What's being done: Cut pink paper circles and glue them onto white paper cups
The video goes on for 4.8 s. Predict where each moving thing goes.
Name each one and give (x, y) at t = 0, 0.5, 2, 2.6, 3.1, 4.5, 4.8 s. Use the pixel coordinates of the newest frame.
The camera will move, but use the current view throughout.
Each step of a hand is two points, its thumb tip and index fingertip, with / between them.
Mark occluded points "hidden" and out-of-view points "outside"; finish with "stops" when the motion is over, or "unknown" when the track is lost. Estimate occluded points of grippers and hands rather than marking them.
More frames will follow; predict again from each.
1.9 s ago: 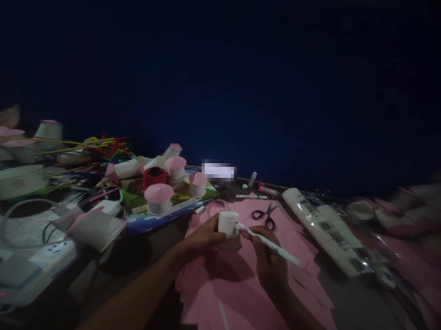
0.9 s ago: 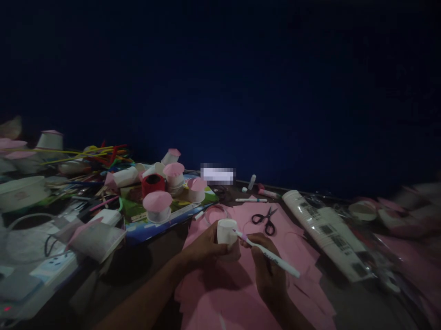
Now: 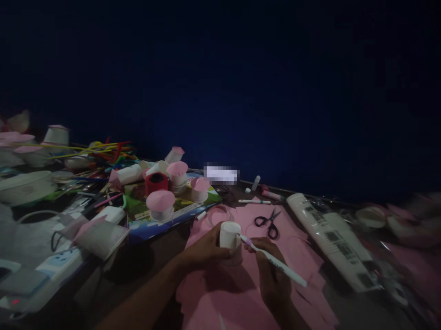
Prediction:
white paper cup: (231, 238) (230, 239) (228, 239) (221, 222) (222, 228) stops
white marker with pink tip: (272, 259) (273, 256) (278, 254) (280, 241) (267, 234) (266, 234) (260, 241)
left hand: (235, 256)/(236, 233) (233, 256)/(236, 232) (231, 252)/(235, 229) (221, 228)/(226, 214) (222, 234)/(227, 215) (224, 236)/(228, 216) (229, 237)/(228, 217)
right hand: (259, 253)/(253, 247) (262, 249)/(255, 242) (266, 248)/(259, 240) (269, 235)/(268, 220) (259, 227)/(251, 218) (258, 228)/(250, 223) (249, 236)/(242, 228)

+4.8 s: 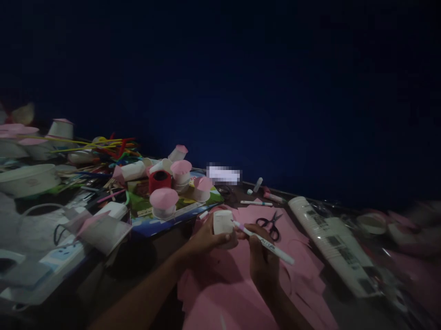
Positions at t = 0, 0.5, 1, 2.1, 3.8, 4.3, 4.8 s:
white marker with pink tip: (264, 242) (257, 249) (261, 247) hidden hidden (262, 249) (258, 266)
right hand: (253, 237)/(246, 228) (244, 243)/(239, 231) (247, 239)/(240, 230) unknown

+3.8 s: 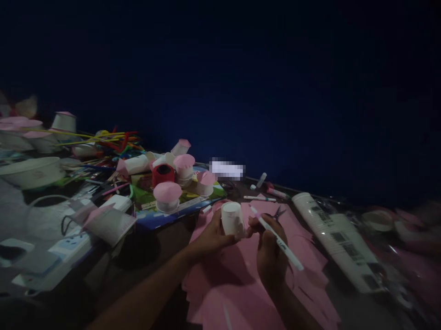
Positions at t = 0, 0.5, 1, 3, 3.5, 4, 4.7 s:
white marker with pink tip: hidden (266, 244) (263, 260) (258, 250) (257, 250) (262, 246) (266, 236)
left hand: (241, 238)/(236, 210) (233, 232)/(240, 214) (232, 227)/(238, 210) (223, 216)/(229, 206) stops

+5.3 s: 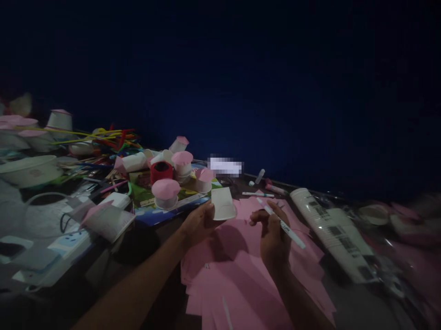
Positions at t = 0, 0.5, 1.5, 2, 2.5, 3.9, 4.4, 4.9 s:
white paper cup: hidden (224, 204) (230, 212) (246, 231) (245, 235) stops
white marker with pink tip: (283, 225) (279, 217) (263, 219) (282, 214) (282, 214) (267, 251) (259, 253) (264, 261)
white marker cap: hidden hidden hidden hidden (207, 204) (218, 206) (225, 216) (228, 225)
right hand: (273, 216)/(268, 205) (271, 215)/(270, 200) (263, 218)/(258, 198) (276, 212)/(280, 196) (274, 213)/(277, 199) (263, 250)/(251, 235) (248, 249)/(238, 241) (251, 248)/(236, 243)

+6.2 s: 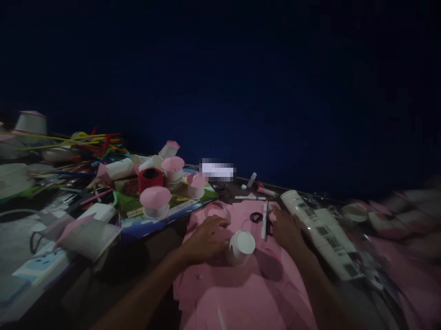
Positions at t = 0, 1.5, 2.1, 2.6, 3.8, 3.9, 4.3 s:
white paper cup: (241, 247) (234, 242) (238, 239) (242, 233) (238, 236) (237, 237) (235, 239)
small glue tube: (252, 180) (252, 180) (252, 180) (252, 180) (287, 212) (292, 213) (272, 220)
left hand: (227, 243)/(232, 225) (233, 260)/(237, 237) (231, 259)/(236, 235) (229, 257)/(234, 232) (231, 233)/(231, 220) (230, 231)/(231, 219) (228, 230)/(232, 219)
right hand: (275, 220)/(272, 206) (257, 199)/(251, 196) (255, 198)/(252, 196) (259, 186)/(259, 186) (292, 209)/(285, 199) (298, 212)/(290, 200) (274, 222)/(270, 210)

